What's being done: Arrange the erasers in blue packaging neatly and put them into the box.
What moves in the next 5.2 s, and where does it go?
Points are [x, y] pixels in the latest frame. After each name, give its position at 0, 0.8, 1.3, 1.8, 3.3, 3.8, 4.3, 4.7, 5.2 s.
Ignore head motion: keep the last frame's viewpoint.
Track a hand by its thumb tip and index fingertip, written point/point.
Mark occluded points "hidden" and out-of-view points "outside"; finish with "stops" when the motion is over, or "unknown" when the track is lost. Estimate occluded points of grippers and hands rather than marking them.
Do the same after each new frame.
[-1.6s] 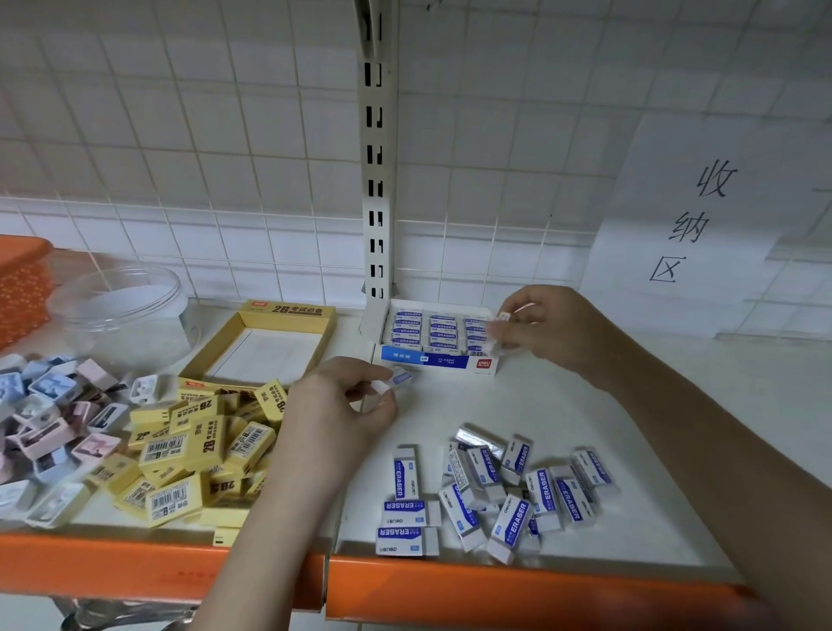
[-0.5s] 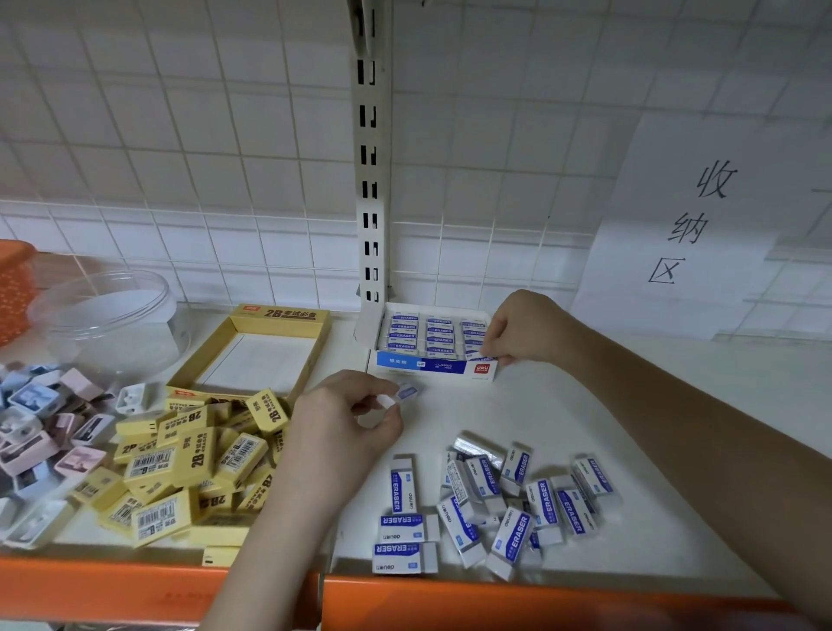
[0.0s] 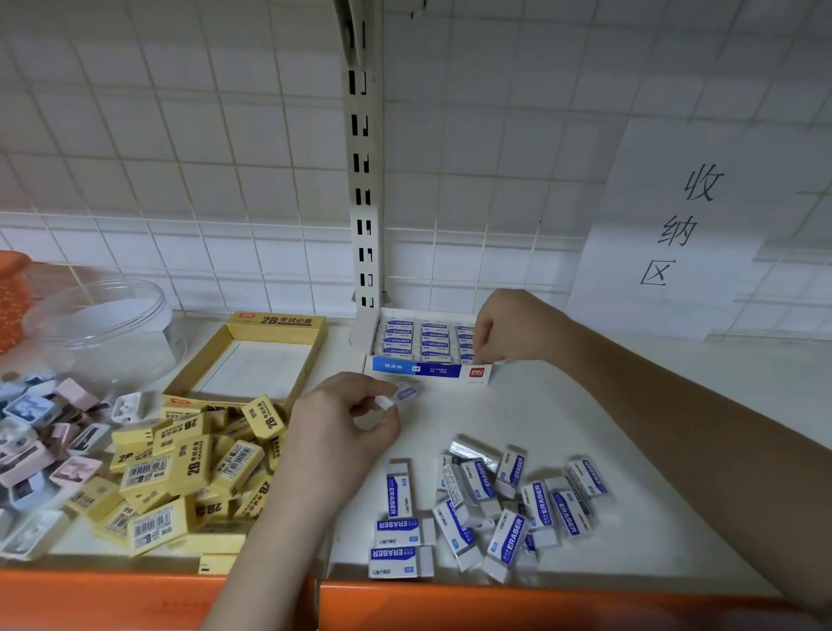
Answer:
blue and white eraser: [398, 396] [374, 356] [407, 314] [402, 319] stops
blue and white eraser: [474, 453] [474, 453] [474, 453] [465, 449] [481, 352] [454, 311] [437, 313] [436, 318] hidden
blue and white eraser: [398, 490] [398, 490] [398, 490] [398, 490] [398, 490] [398, 490] [384, 467] [348, 400] [423, 307]
left hand: [387, 407]/[401, 389] [360, 375]/[371, 353] [389, 315]/[394, 311] [390, 314]/[393, 307] [385, 333]/[395, 325] [391, 476]/[449, 463] [385, 464]/[411, 443] [351, 412]/[363, 382] [425, 311]/[430, 296]
right hand: [469, 356]/[476, 350] [449, 347]/[452, 343] [454, 443]/[454, 430] [459, 456]/[463, 439] [474, 361]/[469, 336] [447, 292]/[458, 289] [432, 312]/[439, 309] [434, 315]/[443, 311] [505, 387]/[501, 376]

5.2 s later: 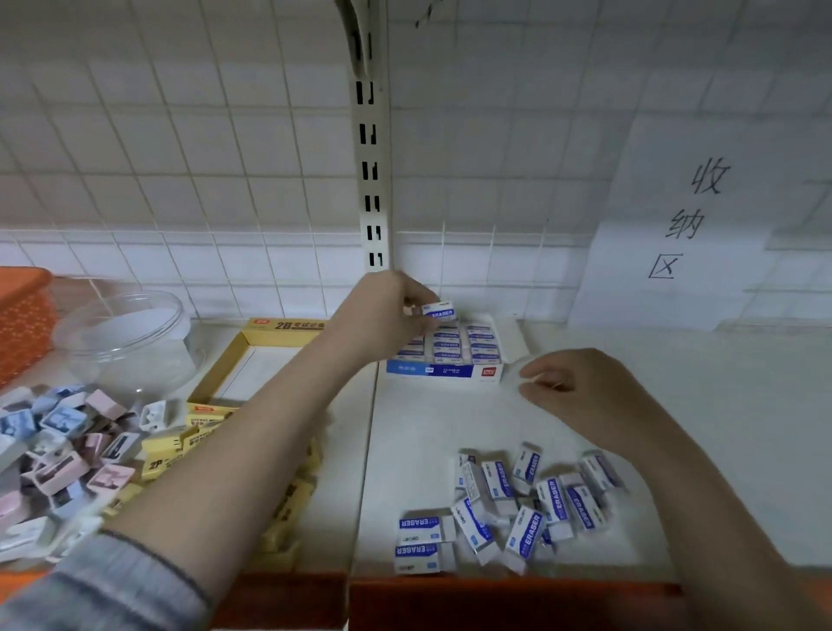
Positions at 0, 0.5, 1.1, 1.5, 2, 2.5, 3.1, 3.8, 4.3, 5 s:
blue and white eraser: [435, 311] [482, 322] stops
blue and white eraser: [601, 471] [601, 471] [601, 471] [601, 471] [601, 471] [598, 456] [596, 456] [450, 338] [414, 322] [413, 325]
blue and white eraser: [473, 485] [473, 485] [473, 485] [473, 485] [473, 485] [473, 485] [475, 483] [396, 401] [357, 400] [367, 381]
left hand: [436, 314]/[441, 298] [475, 316]/[483, 311] [462, 317]/[464, 310] [475, 319]/[469, 312] [461, 332]/[467, 322] [479, 414]/[482, 386] [523, 516]/[506, 444] [400, 409]/[413, 390] [366, 399]/[364, 367] [378, 386]/[374, 365]
right hand: [518, 386]/[514, 376] [561, 476]/[549, 439] [603, 464]/[589, 429] [587, 457]/[574, 427] [579, 462]/[579, 435] [580, 464]/[575, 453] [590, 440]/[579, 443] [453, 342]/[448, 328] [417, 322]/[423, 313] [432, 326]/[433, 316]

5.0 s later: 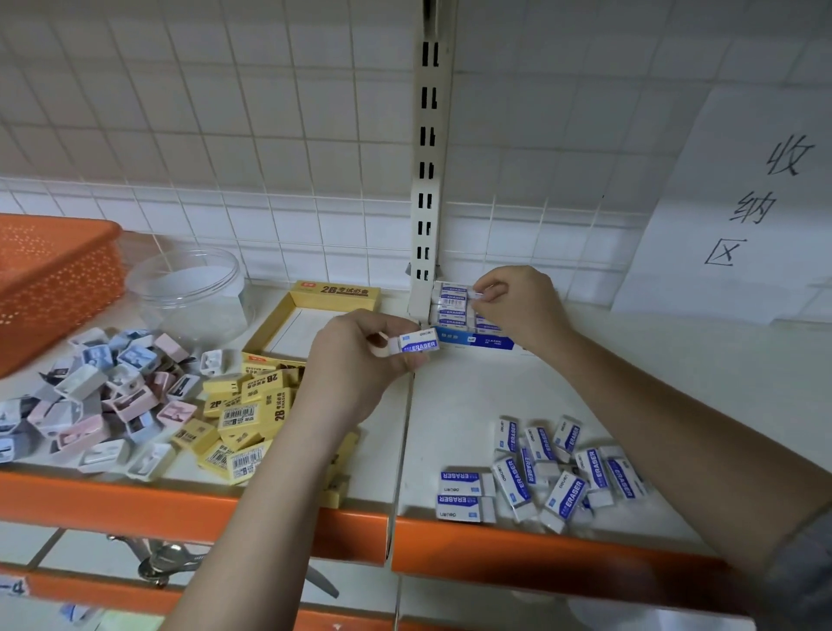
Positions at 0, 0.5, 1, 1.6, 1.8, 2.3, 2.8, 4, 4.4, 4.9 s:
blue and white eraser: [415, 342] [480, 285] [487, 299] [485, 302] [487, 304] [489, 307] [489, 307] [489, 307] hidden hidden
blue and white eraser: [563, 500] [563, 500] [563, 500] [567, 497] [578, 477] [593, 381] [536, 302] [528, 309] [542, 314] [542, 314]
blue and white eraser: [512, 485] [512, 485] [512, 485] [512, 485] [512, 485] [512, 485] [515, 487] [483, 401] [456, 316] [455, 276]
left hand: [426, 347]/[423, 326] [485, 291]/[483, 278] [487, 302]/[484, 289] [474, 298]/[473, 294] [474, 294]/[474, 290] [476, 347]/[483, 355] [514, 477]/[537, 461] [477, 408]/[473, 390] [448, 316]/[435, 307] [459, 252]/[454, 252]
right hand: [475, 298]/[476, 288] [540, 413]/[535, 393] [555, 497]/[547, 462] [563, 512]/[550, 475] [567, 500]/[553, 467] [579, 396]/[571, 367] [528, 302]/[528, 291] [521, 301]/[524, 299] [535, 334]/[535, 331] [510, 445]/[516, 416]

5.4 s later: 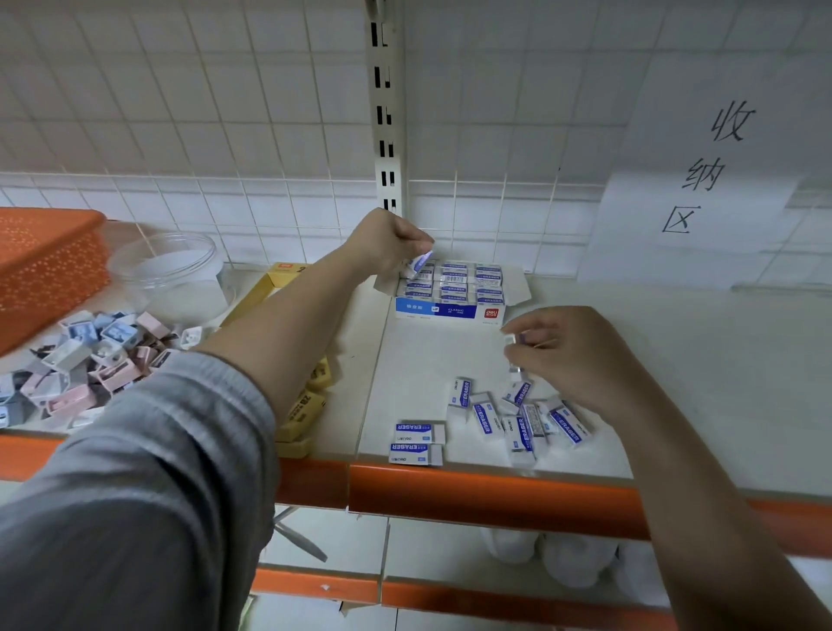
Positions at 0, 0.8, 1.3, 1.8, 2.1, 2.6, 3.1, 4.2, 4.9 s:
blue and white eraser: [419, 261] [419, 276] [420, 281] [420, 285] [419, 287] [419, 287] [419, 287] hidden hidden
blue and white eraser: [514, 354] [535, 335] [531, 336] [534, 330] [536, 324] [519, 313] [485, 271] [449, 283] [454, 286]
blue and white eraser: [417, 432] [417, 432] [417, 432] [417, 432] [417, 432] [421, 432] [422, 426] [388, 354] [386, 328]
left hand: [428, 240]/[430, 242] [415, 275]/[423, 256] [415, 270]/[420, 265] [419, 284]/[418, 301] [432, 337]/[445, 334] [421, 438]/[441, 407] [424, 427]/[430, 402] [385, 362]/[391, 337] [377, 325]/[373, 305]
right hand: [507, 348]/[497, 331] [529, 323]/[533, 303] [524, 327]/[528, 307] [532, 317]/[537, 311] [531, 302]/[535, 289] [531, 313]/[527, 296] [484, 277]/[486, 264] [455, 276]/[458, 269] [494, 279]/[488, 277]

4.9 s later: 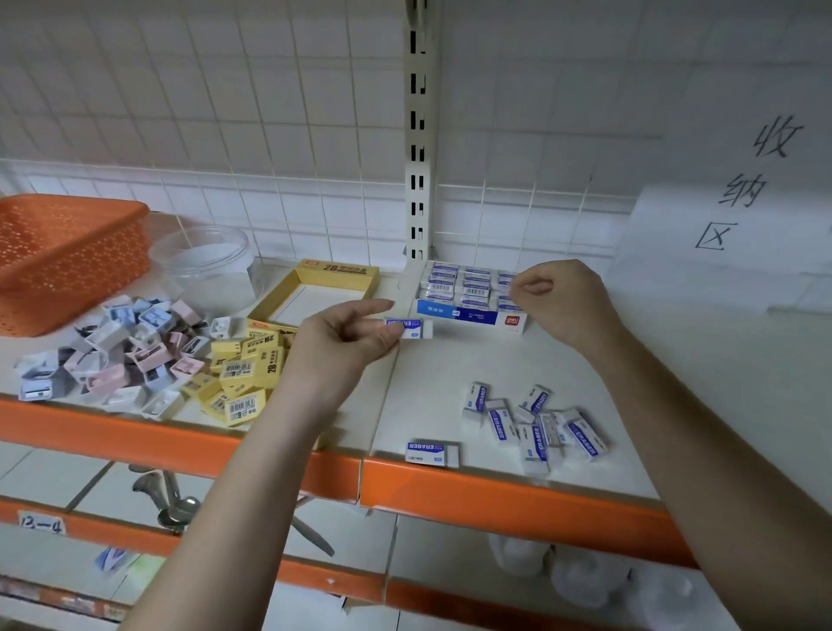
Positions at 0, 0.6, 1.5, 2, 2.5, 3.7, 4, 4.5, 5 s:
blue and white eraser: [407, 328] [508, 263] [516, 290] [511, 288] [515, 297] hidden hidden hidden hidden
blue and white eraser: [585, 436] [585, 436] [587, 411] [576, 393] [583, 359] [514, 297] [469, 276] [439, 288] [440, 294]
blue and white eraser: [430, 453] [430, 453] [430, 453] [430, 453] [430, 453] [441, 445] [429, 396] [392, 384] [405, 369]
left hand: [398, 324]/[395, 305] [512, 248]/[509, 240] [509, 296]/[515, 281] [494, 290]/[505, 283] [472, 311]/[484, 310] [455, 456]/[462, 428] [441, 402]/[443, 399] [403, 361]/[413, 347] [407, 389]/[392, 363]
right hand: [517, 286]/[511, 284] [550, 385]/[545, 368] [585, 425]/[566, 401] [585, 402]/[566, 391] [575, 360]/[558, 330] [509, 298]/[502, 275] [467, 277]/[465, 258] [441, 291]/[439, 285] [463, 285]/[458, 283]

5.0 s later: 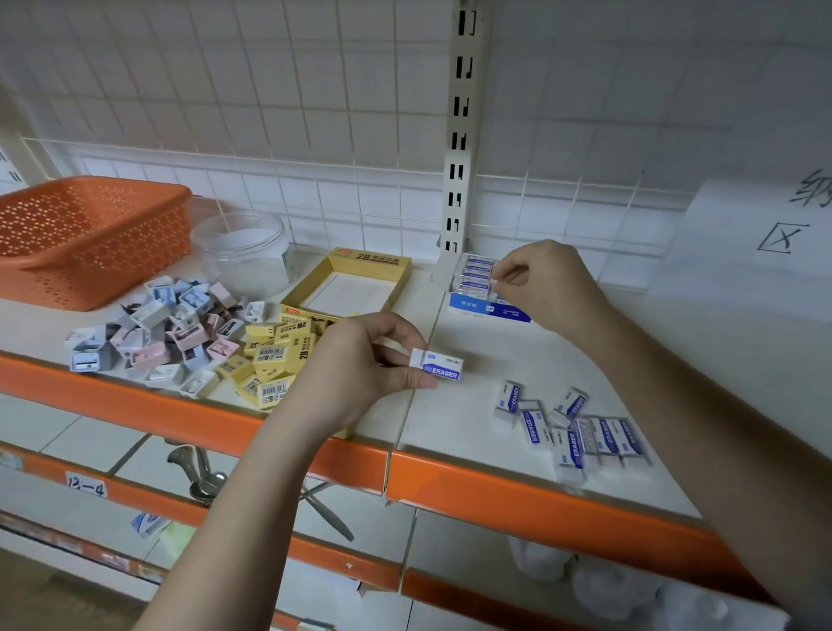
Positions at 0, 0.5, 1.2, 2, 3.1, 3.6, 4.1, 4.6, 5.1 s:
blue and white eraser: [438, 364] [507, 290] [509, 293] stops
blue and white eraser: [628, 440] [628, 440] [628, 440] [621, 436] [648, 413] [651, 353] [567, 299] [550, 292] [543, 297]
blue and white eraser: [507, 399] [507, 399] [507, 399] [507, 399] [513, 395] [496, 391] [457, 369] [443, 356] [438, 331]
left hand: [438, 385]/[425, 357] [508, 294]/[495, 271] [509, 286]/[500, 271] [492, 297]/[506, 308] [534, 403]/[516, 375] [492, 391]/[495, 350] [446, 371]/[455, 352] [429, 354]/[434, 328] [427, 337]/[434, 319]
right hand: [499, 280]/[494, 278] [560, 394]/[554, 375] [592, 417]/[588, 401] [598, 455]/[579, 398] [623, 404]/[633, 410] [644, 362]/[637, 353] [565, 307]/[567, 290] [547, 299]/[552, 283] [545, 299]/[551, 288]

